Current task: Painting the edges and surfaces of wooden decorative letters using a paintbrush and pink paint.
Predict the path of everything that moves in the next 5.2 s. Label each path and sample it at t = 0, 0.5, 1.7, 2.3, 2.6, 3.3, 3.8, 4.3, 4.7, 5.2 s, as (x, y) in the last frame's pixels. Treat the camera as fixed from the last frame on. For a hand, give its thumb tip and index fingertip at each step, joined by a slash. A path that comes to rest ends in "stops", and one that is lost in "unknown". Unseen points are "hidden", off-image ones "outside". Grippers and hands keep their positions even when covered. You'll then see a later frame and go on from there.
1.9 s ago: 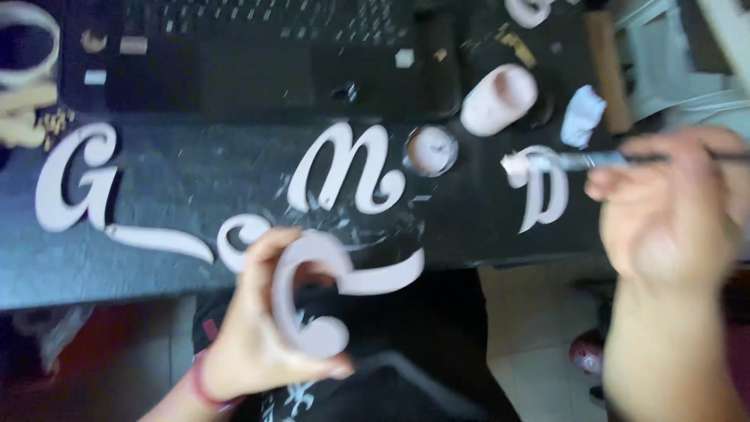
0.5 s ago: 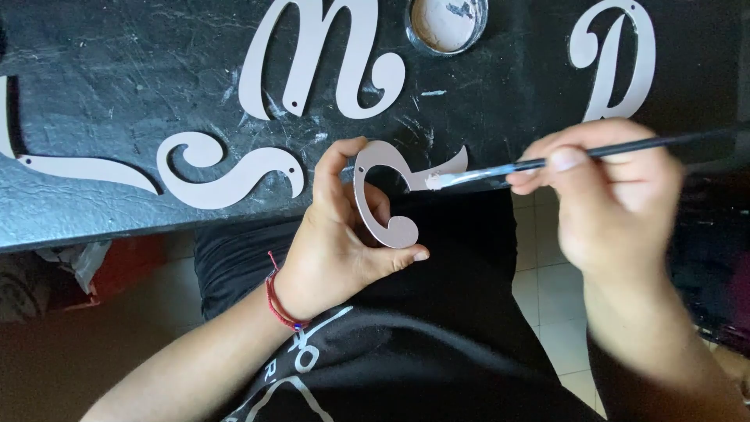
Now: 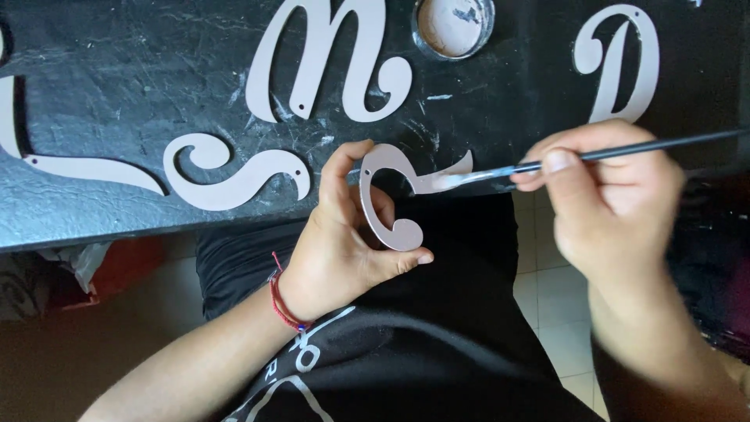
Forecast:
black-handled paintbrush: (592, 156) (596, 155) (612, 148) (624, 187) (531, 252) (539, 256) (621, 156) (596, 150) (616, 157) (621, 152)
right hand: (551, 145)/(541, 156) (560, 144)/(550, 153) (567, 140)/(556, 148) (589, 174)/(581, 176) (515, 254)/(523, 250) (528, 261)/(527, 257) (599, 157)/(585, 153) (564, 146)/(551, 149) (580, 151)/(571, 155) (577, 143)/(565, 152)

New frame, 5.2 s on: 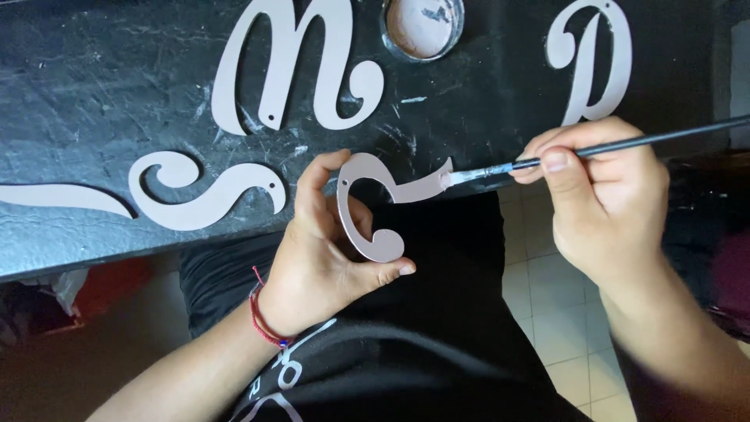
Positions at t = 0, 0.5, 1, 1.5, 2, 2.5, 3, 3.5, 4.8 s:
black-handled paintbrush: (595, 150) (606, 140) (606, 131) (594, 225) (542, 253) (562, 223) (549, 230) (542, 237) (595, 192)
pink hook-shaped wooden letter with tail: (391, 188) (391, 188) (391, 191) (387, 205) (385, 215) stops
left hand: (409, 270)/(348, 158) (408, 274)/(346, 161) (407, 274)/(345, 162) (399, 282)/(339, 180) (397, 288)/(338, 193) (394, 283)/(339, 196) (393, 283)/(338, 194) (394, 287)/(339, 194) (396, 291)/(341, 199)
right hand: (551, 143)/(540, 151) (582, 135)/(574, 144) (576, 121)/(564, 132) (587, 224)/(603, 210) (513, 236)/(516, 234) (525, 209)/(529, 210) (510, 215)/(518, 214) (506, 218)/(513, 218) (559, 178)/(568, 179)

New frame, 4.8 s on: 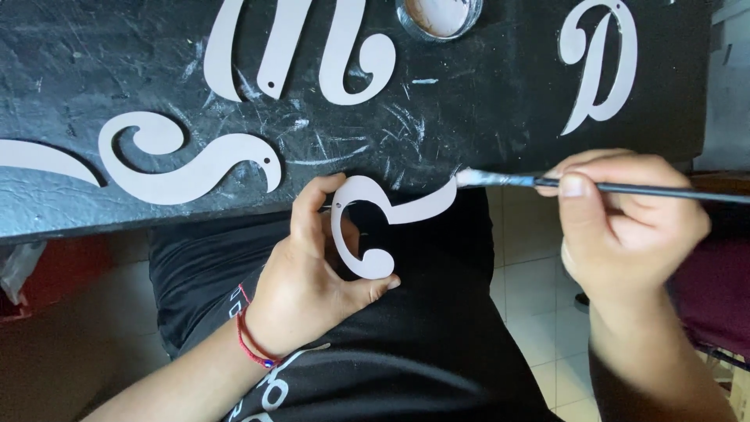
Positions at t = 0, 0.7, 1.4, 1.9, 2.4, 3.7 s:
black-handled paintbrush: (609, 188) (600, 209) (598, 236) (627, 211) (697, 231) outside
pink hook-shaped wooden letter with tail: (387, 207) (385, 209) (386, 208) (386, 210) (406, 249) outside
left hand: (391, 286)/(339, 184) (391, 286)/(337, 185) (389, 286)/(338, 184) (388, 287)/(338, 184) (392, 345)/(316, 166) outside
right hand: (573, 172)/(581, 174) (567, 187)/(571, 189) (563, 224)/(576, 214) (632, 206)/(637, 196) outside/(696, 260) outside

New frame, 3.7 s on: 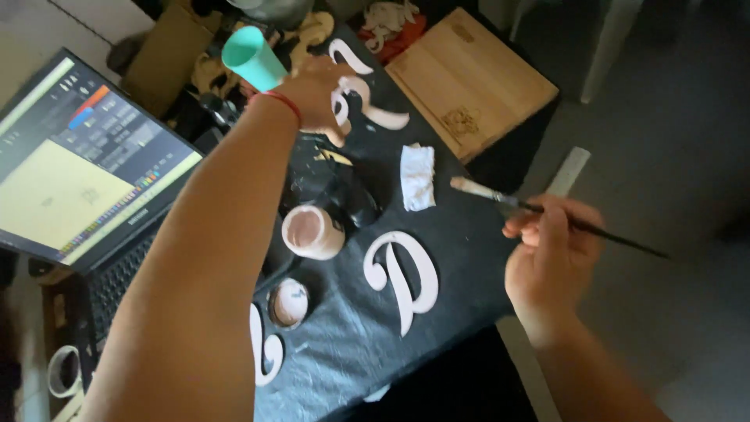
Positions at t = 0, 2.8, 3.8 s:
black-handled paintbrush: (557, 218) hidden outside
pink hook-shaped wooden letter with tail: (364, 107) hidden (385, 115)
left hand: (345, 143)/(359, 74) outside outside
right hand: (551, 205)/(544, 211) (374, 384)/(371, 376) outside

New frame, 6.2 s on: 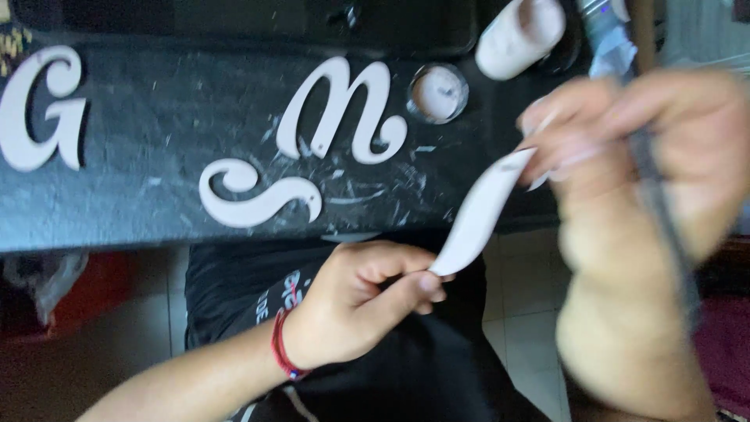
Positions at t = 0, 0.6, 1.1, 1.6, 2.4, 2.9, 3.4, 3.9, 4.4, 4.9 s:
black-handled paintbrush: (642, 152) outside outside (695, 132) (554, 262) (581, 245) (576, 278) (625, 258) (632, 264) (610, 294)
pink slim wavy wooden letter: (480, 211) (420, 199) (422, 201) (438, 165) (441, 163) (443, 169) (439, 172) (441, 185) (440, 186) (437, 191)
left hand: (431, 283)/(443, 287) (397, 239)/(399, 247) (398, 238)/(399, 243) (413, 218)/(408, 244) (411, 225)/(404, 248) (407, 232)/(404, 254) (401, 233)/(395, 257) (397, 243)/(391, 267) (392, 245)/(387, 271) (389, 250)/(389, 273)
right hand: (595, 116)/(610, 112) outside outside outside/(705, 133) (531, 265)/(572, 255) (551, 238)/(587, 224) (545, 302)/(583, 260) (624, 297)/(645, 252) (630, 309)/(658, 260) (613, 339)/(635, 295)

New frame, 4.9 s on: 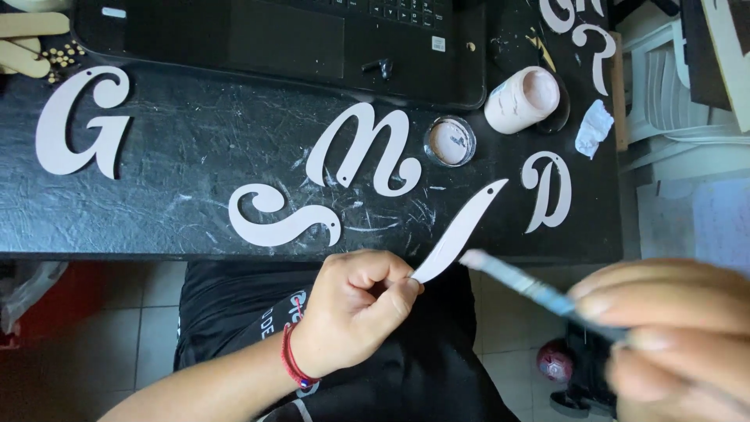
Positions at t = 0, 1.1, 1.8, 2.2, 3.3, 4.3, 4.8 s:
black-handled paintbrush: (615, 333) (607, 330) (634, 285) (574, 323) (548, 333) (508, 358) (509, 350)
pink slim wavy wooden letter: (461, 230) (458, 235) (458, 239) (453, 231) (454, 230) (453, 217) (453, 212)
right hand: (617, 373)/(639, 334) (599, 357)/(626, 317) (643, 291)/(661, 265) (576, 351)/(605, 314) (523, 364)/(566, 347) (494, 390)/(523, 366) (495, 384)/(519, 358)

